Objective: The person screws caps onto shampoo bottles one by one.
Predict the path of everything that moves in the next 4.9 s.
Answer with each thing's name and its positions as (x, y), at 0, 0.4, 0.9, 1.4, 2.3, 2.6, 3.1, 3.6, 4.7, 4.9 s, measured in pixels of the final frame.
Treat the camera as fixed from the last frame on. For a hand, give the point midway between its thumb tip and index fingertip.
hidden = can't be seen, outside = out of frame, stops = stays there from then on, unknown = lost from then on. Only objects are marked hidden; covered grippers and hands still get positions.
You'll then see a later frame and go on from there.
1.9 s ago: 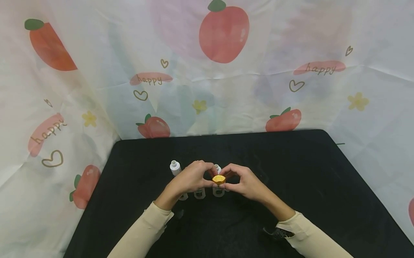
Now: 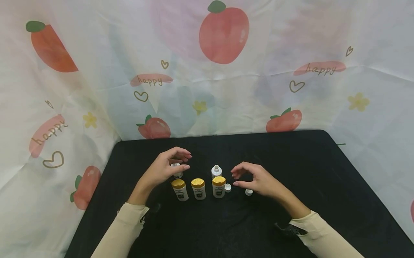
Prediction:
white bottle with blue label: (217, 172) (217, 172) (217, 172) (217, 172) (217, 172) (217, 170) (211, 154) (205, 145) (198, 148) (201, 150)
small white screw cap: (228, 188) (228, 188) (228, 188) (228, 188) (228, 187) (229, 186) (232, 180) (232, 170) (232, 157) (232, 155)
left hand: (197, 161) (203, 156) (214, 158) (223, 165) (224, 173) (224, 171) (219, 153) (212, 144) (207, 145) (210, 148)
right hand: (240, 179) (246, 182) (242, 184) (236, 186) (233, 187) (235, 185) (239, 180) (239, 171) (239, 157) (240, 157)

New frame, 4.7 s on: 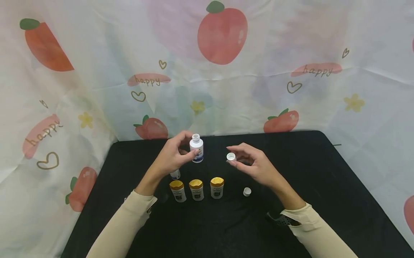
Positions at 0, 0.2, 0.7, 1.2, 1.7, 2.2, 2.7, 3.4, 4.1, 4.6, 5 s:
white bottle with blue label: (197, 148) (199, 151) (208, 157) (210, 157) (212, 158) (217, 162) (221, 164) stops
small white screw cap: (231, 158) (230, 156) (230, 153) (229, 151) (230, 148) (230, 147) (227, 149) (225, 151) stops
left hand: (206, 146) (208, 149) (216, 155) (219, 155) (220, 156) (226, 159) (230, 161) stops
right hand: (238, 158) (238, 158) (237, 156) (237, 152) (237, 148) (237, 147) (235, 151) (232, 154) stops

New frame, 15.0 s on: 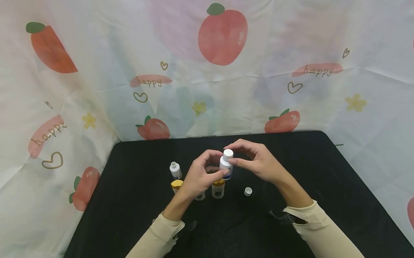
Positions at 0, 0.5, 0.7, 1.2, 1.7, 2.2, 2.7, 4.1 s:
white bottle with blue label: (226, 167) (231, 170) (233, 171) (239, 176) (248, 181) (249, 184) (247, 190) (243, 188)
small white screw cap: (228, 154) (233, 161) (236, 163) (242, 168) (250, 173) (251, 178) (249, 184) (244, 181)
left hand: (233, 163) (239, 167) (241, 169) (246, 175) (255, 178) (257, 183) (255, 190) (252, 186)
right hand: (236, 156) (241, 162) (244, 164) (250, 170) (258, 173) (260, 178) (258, 185) (251, 182)

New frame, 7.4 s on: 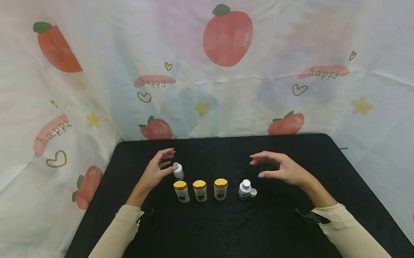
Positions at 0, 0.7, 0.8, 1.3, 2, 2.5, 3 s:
left hand: (183, 158) (188, 165) (188, 166) (188, 169) (186, 166) (186, 164) (187, 162)
right hand: (263, 166) (262, 174) (262, 175) (263, 178) (261, 182) (260, 188) (260, 191)

